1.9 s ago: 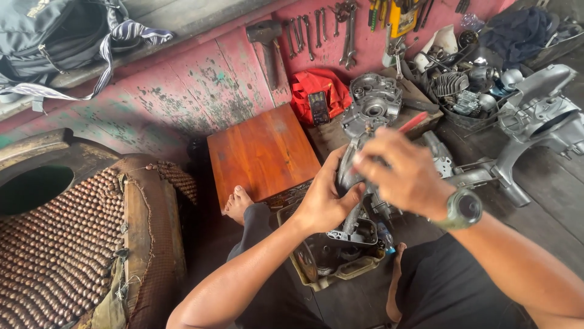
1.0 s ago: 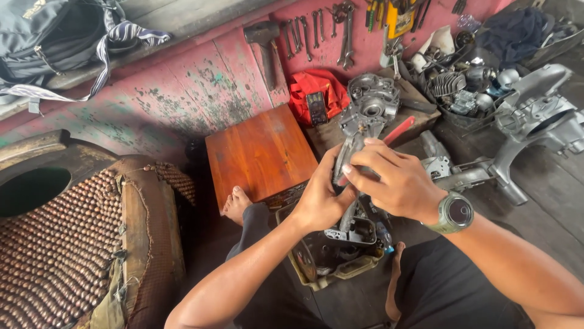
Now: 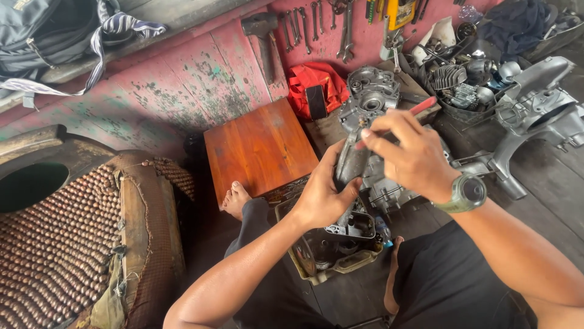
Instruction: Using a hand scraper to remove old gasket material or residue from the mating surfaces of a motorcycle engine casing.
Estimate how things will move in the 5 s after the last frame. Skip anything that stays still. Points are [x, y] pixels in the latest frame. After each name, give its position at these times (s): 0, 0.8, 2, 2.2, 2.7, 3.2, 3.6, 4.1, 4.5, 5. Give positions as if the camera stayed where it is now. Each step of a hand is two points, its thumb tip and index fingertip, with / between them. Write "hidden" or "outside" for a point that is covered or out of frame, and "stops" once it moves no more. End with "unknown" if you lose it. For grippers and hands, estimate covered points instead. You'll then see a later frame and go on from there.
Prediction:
round grey metal engine cover: [351, 163] [353, 162] [344, 143] [343, 141] [343, 135] [343, 133] [335, 131] [337, 130] [342, 137] [342, 142]
red-handled scraping brush: [397, 122] [400, 124] [359, 144] [361, 137] [362, 144] [362, 150] [359, 139] [360, 149] [372, 138] [378, 145]
left hand: [359, 182]/[351, 142] [358, 186]/[356, 145] [339, 153]/[326, 120] [336, 151]/[326, 119] [344, 168]/[324, 119] [325, 146]/[321, 119] [300, 133]/[307, 111] [291, 130]/[302, 110] [303, 136]/[319, 126] [353, 162]/[333, 146]
right hand: [376, 133]/[366, 135] [380, 138]/[368, 143] [364, 145]/[355, 134] [367, 141]/[359, 127] [370, 148]/[357, 136] [366, 150]/[357, 151] [368, 133]/[363, 137] [372, 147]/[357, 142] [380, 137]/[373, 128] [366, 145]/[361, 145]

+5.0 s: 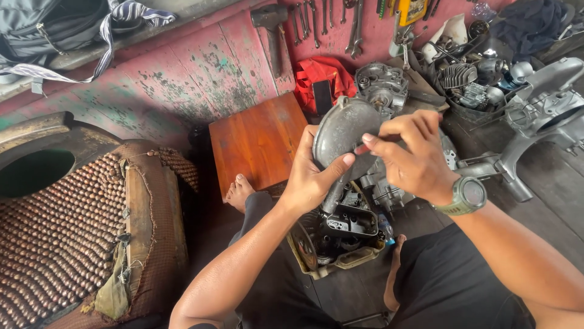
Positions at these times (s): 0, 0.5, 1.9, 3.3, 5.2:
round grey metal engine cover: [347, 136] [349, 139] [349, 139] [349, 140] [322, 136]
red-handled scraping brush: [383, 140] [395, 124] [396, 125] [397, 124] [328, 133]
left hand: [357, 157]/[337, 140] [363, 163]/[344, 139] [359, 166]/[346, 135] [361, 167]/[347, 134] [342, 147]/[321, 139]

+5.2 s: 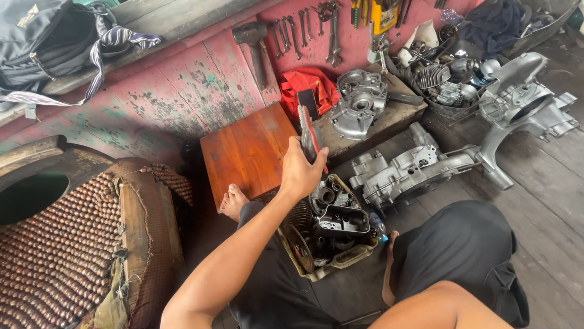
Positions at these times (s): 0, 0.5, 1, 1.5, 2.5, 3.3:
round grey metal engine cover: [308, 143] [307, 142] [305, 145] [325, 150] [345, 164] [349, 167]
red-handled scraping brush: [313, 139] [313, 139] [311, 142] [333, 141] [346, 129] [358, 134]
left hand: [327, 151]/[307, 146] [327, 153]/[308, 149] [325, 154]/[308, 151] [342, 165]/[322, 157] [373, 224]/[372, 246] [234, 185]/[234, 190]

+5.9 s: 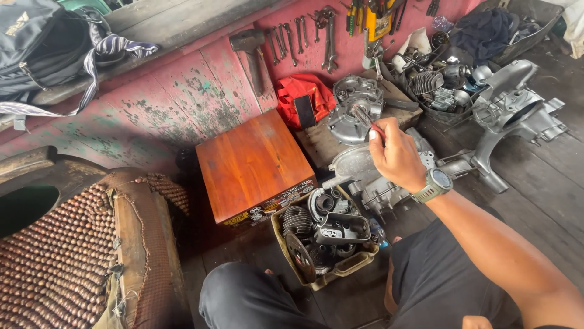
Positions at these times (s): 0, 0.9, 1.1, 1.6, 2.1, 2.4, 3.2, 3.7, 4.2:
round grey metal engine cover: [359, 163] [359, 167] [361, 165] [353, 152] [324, 144] [323, 145] [333, 159] stops
red-handled scraping brush: [371, 125] [372, 130] [376, 123] [370, 93] [362, 111] [356, 115] [356, 137] [356, 147] [360, 133]
right hand: [372, 131]/[374, 129] [373, 140]/[376, 133] [378, 133]/[381, 129] [372, 104]/[367, 108] [365, 114]/[357, 108] [365, 119]/[356, 116] [361, 133]/[368, 132] [362, 139]/[369, 142] [363, 134]/[371, 136]

